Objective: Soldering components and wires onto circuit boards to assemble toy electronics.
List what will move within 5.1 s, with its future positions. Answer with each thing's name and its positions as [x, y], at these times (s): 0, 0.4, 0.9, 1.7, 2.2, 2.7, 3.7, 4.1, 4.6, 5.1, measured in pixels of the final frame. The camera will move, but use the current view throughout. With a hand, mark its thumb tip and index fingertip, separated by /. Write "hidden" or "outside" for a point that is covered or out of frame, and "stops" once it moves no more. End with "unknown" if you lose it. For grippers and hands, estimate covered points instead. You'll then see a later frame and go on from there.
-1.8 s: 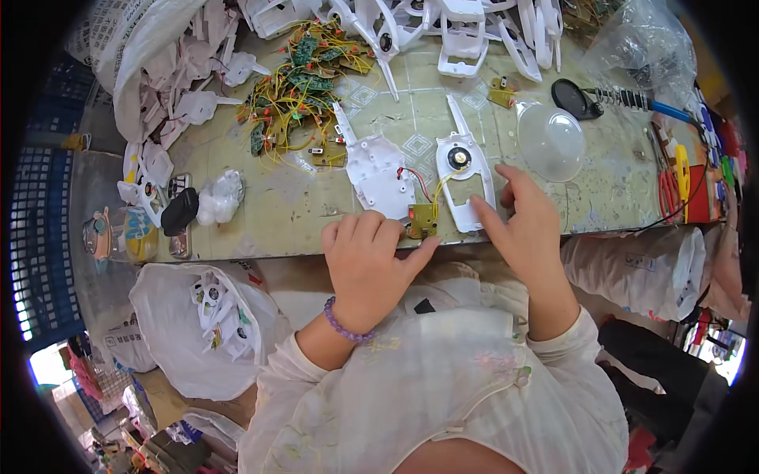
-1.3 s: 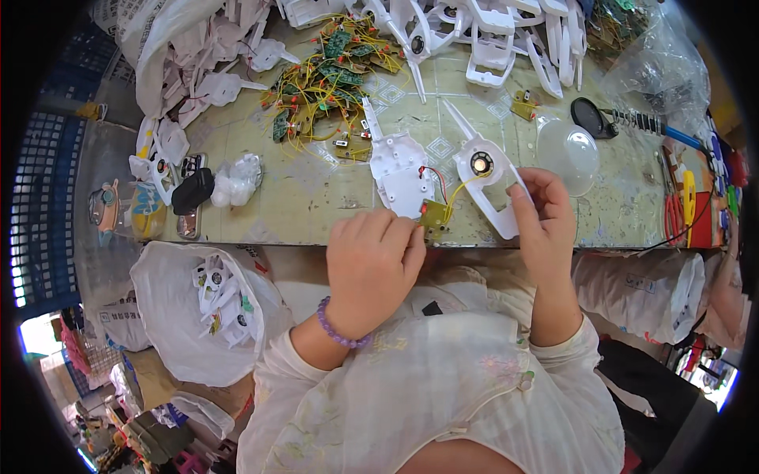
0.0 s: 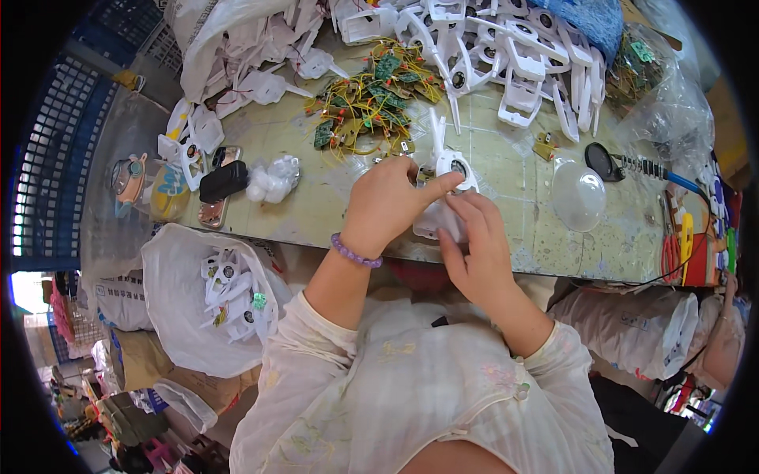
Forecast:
white toy front shell with speaker: [452, 184] [464, 182] [183, 312] hidden hidden hidden hidden hidden hidden hidden
white toy back shell: [432, 217] [443, 219] [177, 336] hidden hidden hidden hidden hidden hidden hidden
white toy back shell: [368, 25] [368, 25] [368, 25] [368, 25] [362, 24] [442, 221] [437, 208] stops
small circuit board with yellow wires: hidden hidden hidden hidden hidden hidden [411, 74] [486, 153] [522, 161] [493, 196]
left hand: [456, 183]/[409, 184] [468, 202]/[436, 164] [187, 316]/[181, 301] [332, 62]/[327, 43] [323, 31]/[324, 26] [369, 145]/[374, 135] [400, 64]/[397, 66] [477, 130]/[476, 133] [493, 192]/[508, 187] [390, 193]/[402, 186]
right hand: [445, 233]/[452, 199] [458, 242]/[461, 223] [605, 251]/[625, 225] [492, 250]/[491, 241] [490, 251]/[491, 237] [455, 274]/[442, 252] [480, 269]/[478, 245] [521, 164]/[526, 130] [537, 168]/[537, 146] [492, 222]/[493, 207]

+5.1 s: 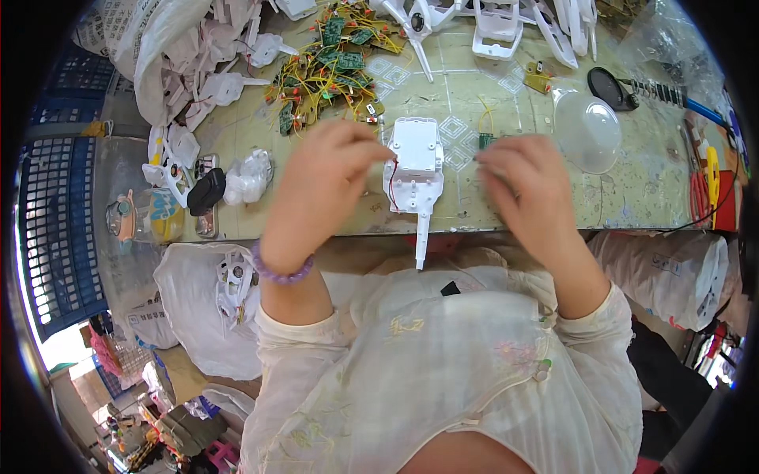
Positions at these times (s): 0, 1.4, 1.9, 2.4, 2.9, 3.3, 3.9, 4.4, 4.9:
white toy back shell: [414, 168] [447, 208] [452, 206] [415, 226] stops
small circuit board with yellow wires: [487, 143] [485, 159] stops
blue-handled soldering iron: [685, 101] [685, 101] [685, 101] [685, 101] [658, 160] [604, 232] [562, 234] [576, 215] [571, 221]
left hand: [365, 163]/[377, 153] [478, 181]/[478, 172] [479, 170]/[478, 162] [466, 186]/[465, 175] [461, 186]/[455, 183] [463, 176]/[466, 170] [460, 181]/[459, 174] [460, 185]/[468, 177] [455, 185]/[455, 182]
right hand: [490, 175]/[487, 158] [510, 172]/[503, 147] [504, 184]/[508, 172] [684, 131]/[682, 130] unknown

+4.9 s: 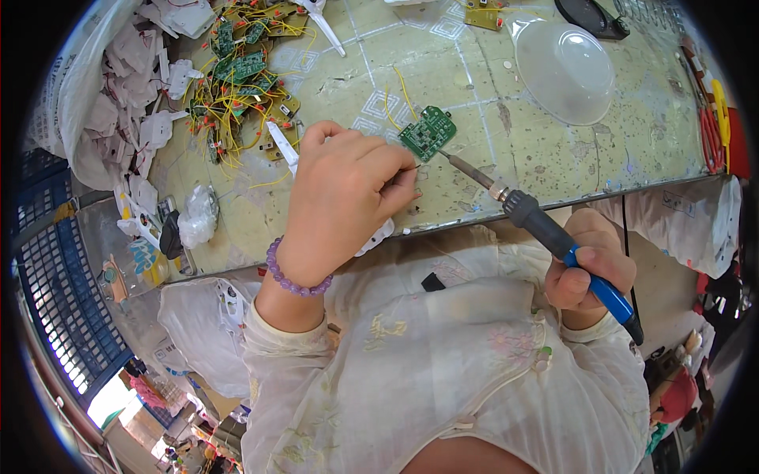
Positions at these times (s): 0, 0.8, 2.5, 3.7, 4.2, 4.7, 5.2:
white toy back shell: [365, 225] [365, 225] [365, 225] [347, 202] [347, 202] [364, 211] [385, 209]
blue-handled soldering iron: [544, 230] [522, 239] [533, 235] [567, 230] [569, 230] [574, 232] [588, 226]
left hand: [402, 172]/[400, 170] [404, 167]/[402, 167] [405, 163]/[401, 167] [387, 178]/[388, 174] [381, 186]/[378, 185] [365, 173]/[362, 175] [389, 185]/[403, 169]
right hand: [560, 281]/[579, 248] [522, 286]/[546, 264] [545, 291]/[562, 264] [582, 287]/[597, 250] [587, 283]/[600, 249] [579, 281]/[597, 249] [593, 276]/[611, 242]

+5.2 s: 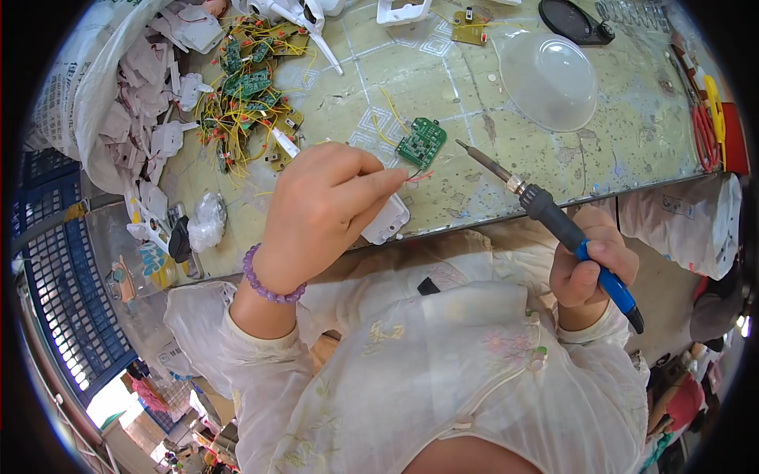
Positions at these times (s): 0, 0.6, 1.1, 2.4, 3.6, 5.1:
white toy back shell: [375, 213] [375, 213] [375, 213] [375, 213] [375, 213] [341, 214]
small circuit board with yellow wires: [421, 142] [425, 142] [425, 136] [421, 144] [427, 142] [340, 159]
white toy front shell with speaker: [403, 8] [403, 8] [403, 8] [403, 8] [403, 8] outside
blue-handled soldering iron: [557, 222] [556, 218] [551, 221] [509, 239] [531, 236] [669, 21]
left hand: [384, 194]/[396, 179] [409, 177]/[414, 166] [408, 170]/[408, 164] [399, 172]/[402, 168] [403, 171]/[401, 166] [358, 188]/[327, 140]
right hand: [578, 275]/[595, 241] [574, 267]/[597, 237] [568, 268]/[585, 239] [514, 277]/[532, 260] [537, 288]/[560, 266] [445, 45]/[426, 33]

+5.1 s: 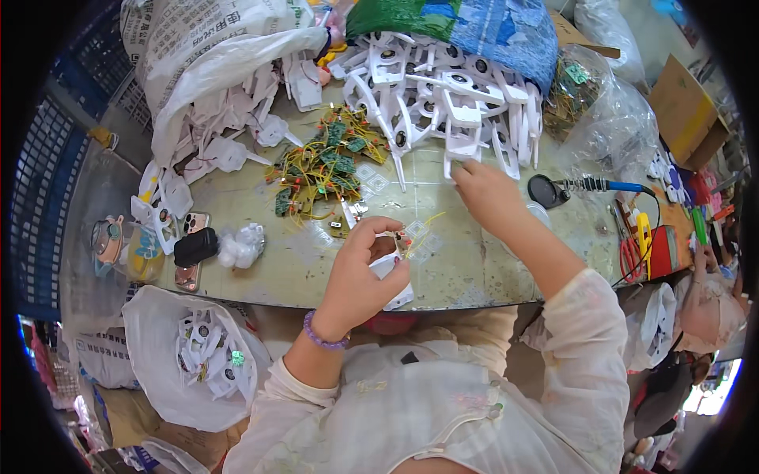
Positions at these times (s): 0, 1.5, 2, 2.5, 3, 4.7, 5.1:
white toy back shell: [389, 277] [384, 251] stops
small circuit board with yellow wires: [401, 242] hidden [419, 302] [432, 282] [439, 283] stops
white toy front shell with speaker: [463, 145] [468, 247] stops
blue-handled soldering iron: [608, 185] [608, 185] [642, 196] [533, 289] [517, 280] [515, 278] [528, 282]
left hand: [407, 264]/[398, 227] [435, 299]/[443, 283] [438, 268]/[436, 263] [443, 248]/[441, 243] stops
right hand: [469, 194]/[461, 182] [477, 278]/[493, 259] [659, 191]/[651, 202] [544, 309]/[551, 297] [525, 314]/[534, 294] [526, 311]/[531, 293] [537, 313]/[547, 297]

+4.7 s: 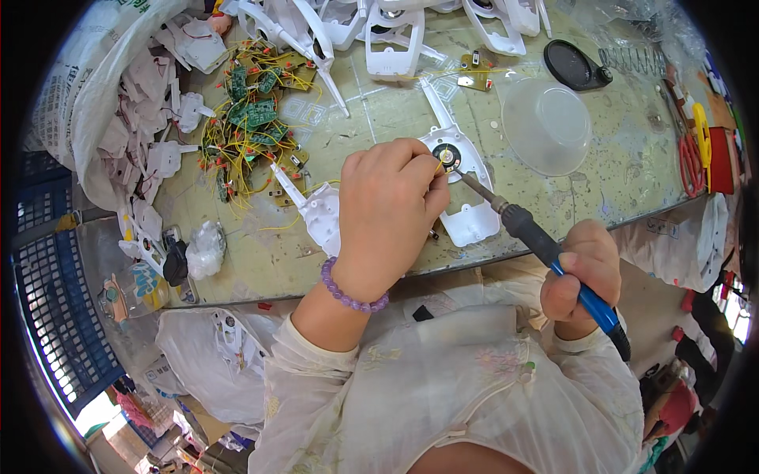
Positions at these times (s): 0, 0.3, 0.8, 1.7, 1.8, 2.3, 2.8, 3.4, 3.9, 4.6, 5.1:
white toy back shell: [326, 219] [326, 219] [326, 219] [326, 219] [326, 219] [326, 219] [326, 219] [326, 219] [326, 219] [327, 214] [299, 233]
small circuit board with yellow wires: [429, 233] [429, 232] hidden hidden hidden hidden hidden hidden hidden [422, 217] [371, 207]
white toy front shell with speaker: [460, 181] [460, 181] [460, 181] [460, 181] [460, 181] [460, 181] [460, 181] [460, 181] [460, 181] [456, 175] [429, 186]
blue-handled soldering iron: [536, 238] [562, 243] [586, 252] [562, 226] [560, 225] [552, 227] [549, 230] [697, 196] [673, 64] [679, 73] [679, 73]
left hand: [436, 178]/[431, 176] [435, 178]/[428, 177] [436, 186]/[433, 174] [442, 186]/[439, 190] [443, 186]/[440, 190] [442, 186]/[442, 188] [443, 185]/[442, 187] [445, 185]/[442, 180] [445, 221]/[446, 208] [424, 231]/[408, 192] [395, 220]/[352, 189]
right hand: [556, 290]/[566, 254] [574, 286]/[591, 258] [592, 279]/[606, 258] [562, 265]/[580, 241] [560, 266]/[578, 242] [557, 264]/[573, 245] [552, 268]/[567, 249] [704, 243]/[702, 223] [683, 49]/[673, 55] [487, 180]/[501, 141] [462, 177]/[470, 134]

